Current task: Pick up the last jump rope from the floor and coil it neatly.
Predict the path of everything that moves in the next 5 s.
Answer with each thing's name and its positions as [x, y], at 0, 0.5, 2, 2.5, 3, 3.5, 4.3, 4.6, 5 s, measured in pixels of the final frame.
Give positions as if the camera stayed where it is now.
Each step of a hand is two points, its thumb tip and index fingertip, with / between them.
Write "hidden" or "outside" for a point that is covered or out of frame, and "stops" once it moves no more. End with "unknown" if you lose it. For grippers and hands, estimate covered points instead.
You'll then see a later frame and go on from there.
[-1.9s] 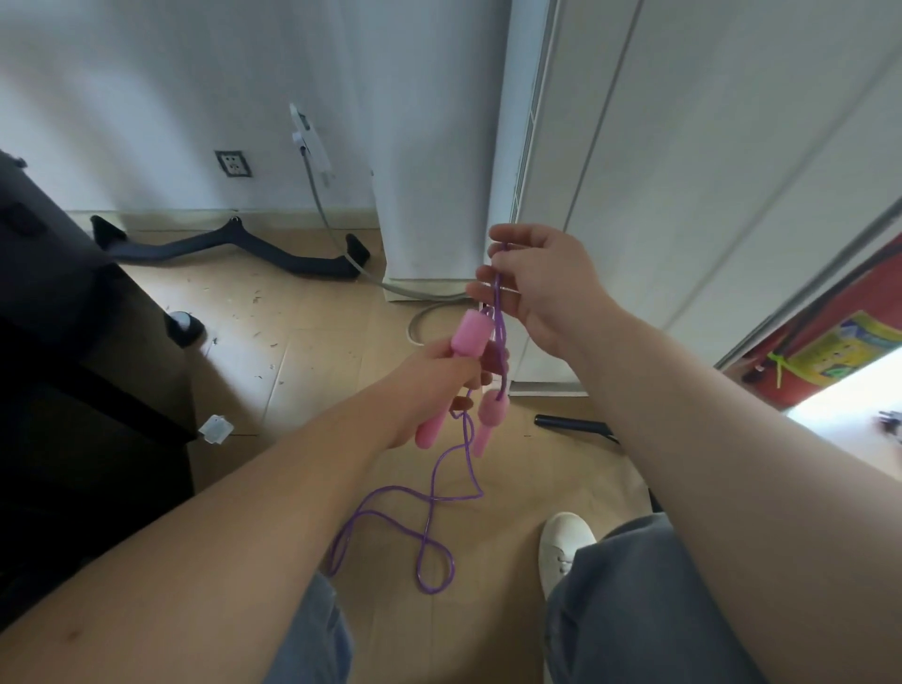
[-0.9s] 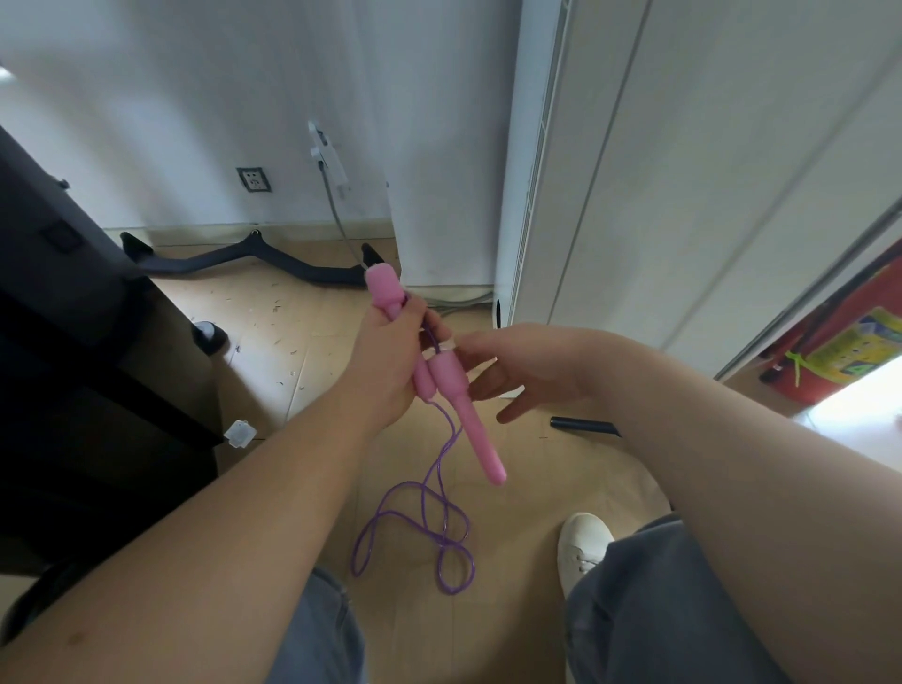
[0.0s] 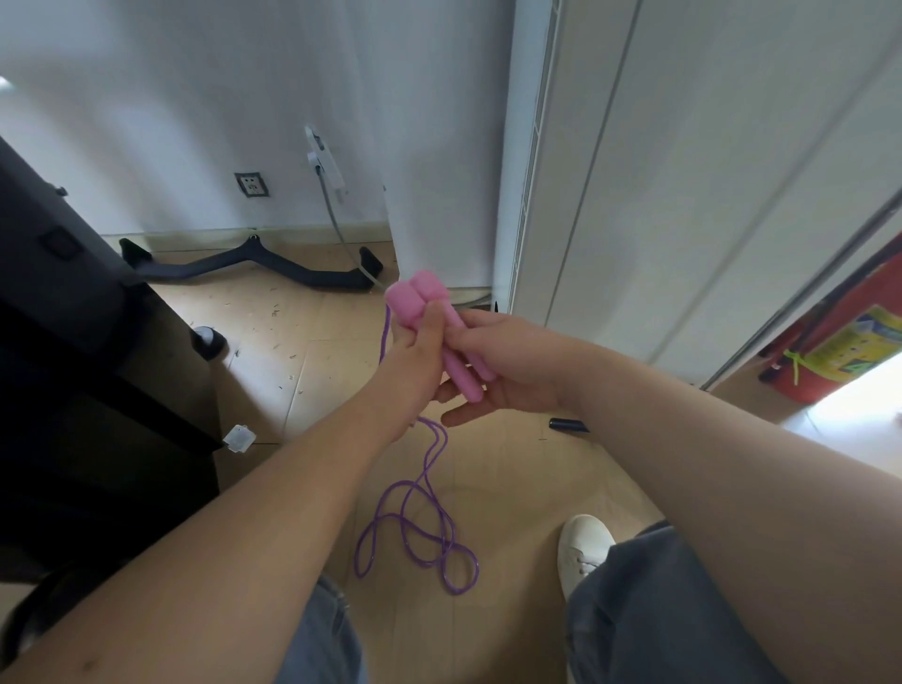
purple jump rope with pink handles: [434, 322] [439, 337] [459, 317] [424, 448] [484, 274] [443, 416] [482, 313] [470, 377] [413, 439]
left hand: [437, 295]/[447, 308] [384, 279]/[419, 309] [452, 351]/[428, 381] [433, 325]/[406, 368] [440, 329]/[440, 376] [455, 339]/[419, 367] [463, 370]/[454, 406] [472, 365]/[422, 392] [439, 348]/[416, 369]
right hand: [433, 330]/[414, 338] [460, 347]/[453, 357] [480, 330]/[483, 336] [452, 458]/[477, 448] [487, 294]/[505, 306] [468, 417]/[483, 420] [495, 325]/[516, 342] [493, 387]/[497, 389] [446, 438]/[453, 434]

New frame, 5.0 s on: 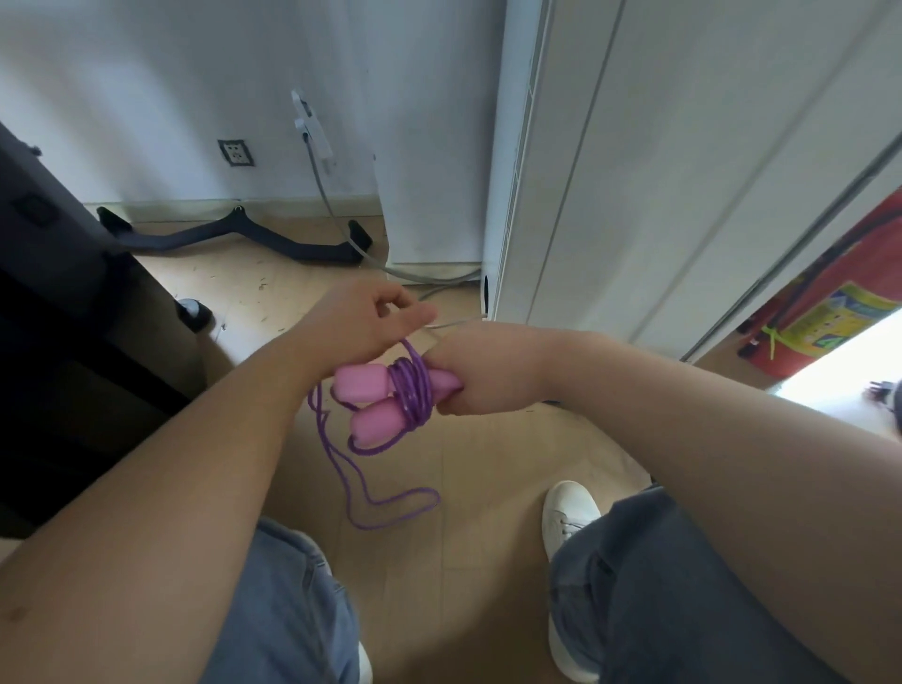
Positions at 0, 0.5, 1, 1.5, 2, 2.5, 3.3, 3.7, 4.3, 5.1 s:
purple jump rope with pink handles: [406, 395] [482, 263] [410, 396] [424, 295] [458, 364] [391, 387] [452, 338] [387, 386] [430, 279] [390, 296]
left hand: [432, 307]/[409, 328] [446, 312]/[424, 371] [438, 314]/[380, 338] [414, 321]/[403, 360] [436, 333]/[404, 385] [388, 283]/[366, 336] [439, 334]/[402, 363] [398, 285]/[355, 340] [382, 299]/[403, 303] [402, 297]/[382, 258]
right hand: [439, 394]/[445, 390] [503, 291]/[506, 301] [452, 388]/[458, 397] [434, 336]/[444, 340] [488, 363]/[490, 366] [416, 425]/[424, 409] [496, 349]/[489, 348] [418, 396]/[430, 396] [461, 308]/[456, 317] [423, 327]/[417, 325]

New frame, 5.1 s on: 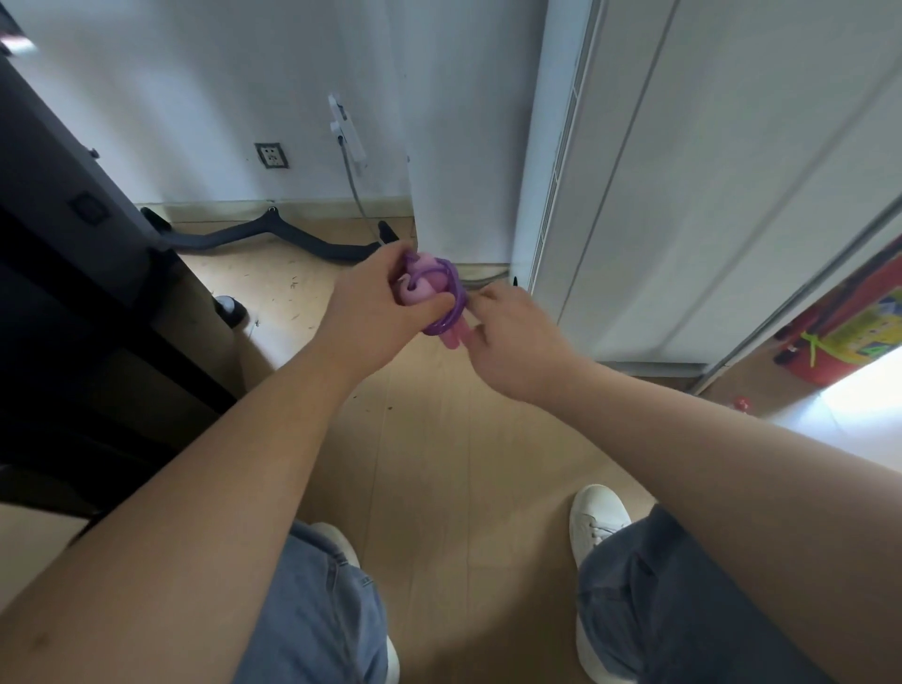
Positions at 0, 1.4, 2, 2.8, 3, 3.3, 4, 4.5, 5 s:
purple jump rope with pink handles: [435, 293] [477, 323] [469, 314] [483, 352] [486, 353] [490, 342] [476, 354] [499, 312] [508, 334]
left hand: [449, 294]/[429, 256] [481, 297]/[487, 271] [469, 279]/[459, 252] [484, 328]/[511, 298] [492, 313]/[515, 295] [474, 300]/[491, 289] [477, 297]/[484, 321] [492, 308]/[469, 339] [475, 306]/[471, 324]
right hand: [467, 325]/[458, 323] [488, 266]/[475, 276] [510, 259]/[496, 275] [512, 318]/[518, 328] [506, 314]/[510, 334] [502, 296]/[483, 296] [478, 324]/[460, 306] [490, 313]/[501, 316] [491, 344]/[502, 349]

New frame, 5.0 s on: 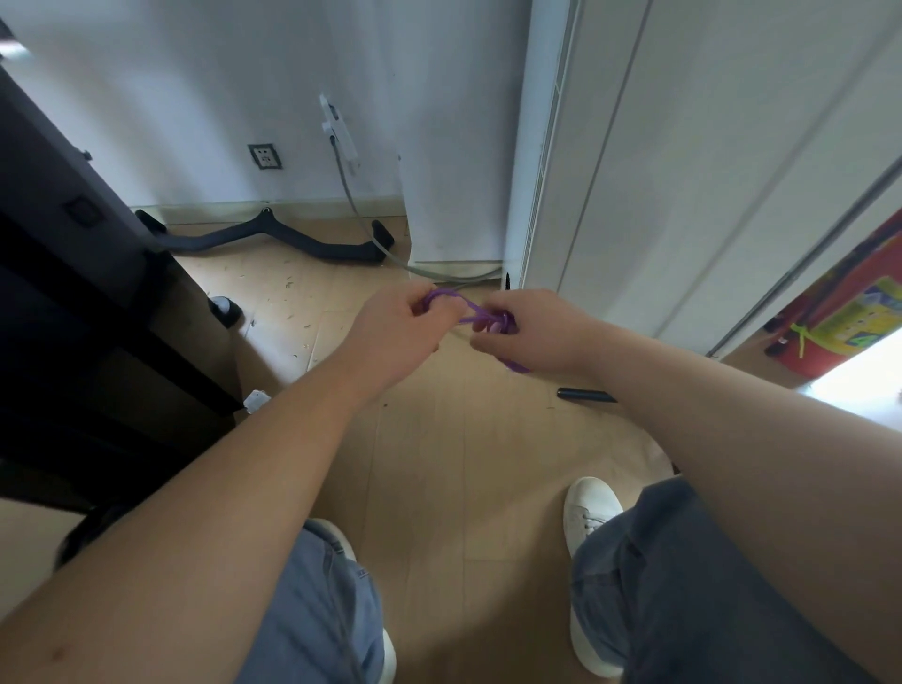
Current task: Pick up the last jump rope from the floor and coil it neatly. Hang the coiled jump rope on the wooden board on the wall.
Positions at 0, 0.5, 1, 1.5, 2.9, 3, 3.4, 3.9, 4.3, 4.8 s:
purple jump rope with pink handles: [493, 324] [475, 415] [489, 420] [438, 330] hidden hidden outside outside outside outside
left hand: [460, 297]/[457, 316] [452, 344]/[459, 319] [473, 348]/[473, 327] [420, 284]/[419, 276] unknown
right hand: [478, 335]/[489, 339] [463, 355]/[459, 350] [481, 320]/[482, 324] [432, 271]/[429, 266] unknown

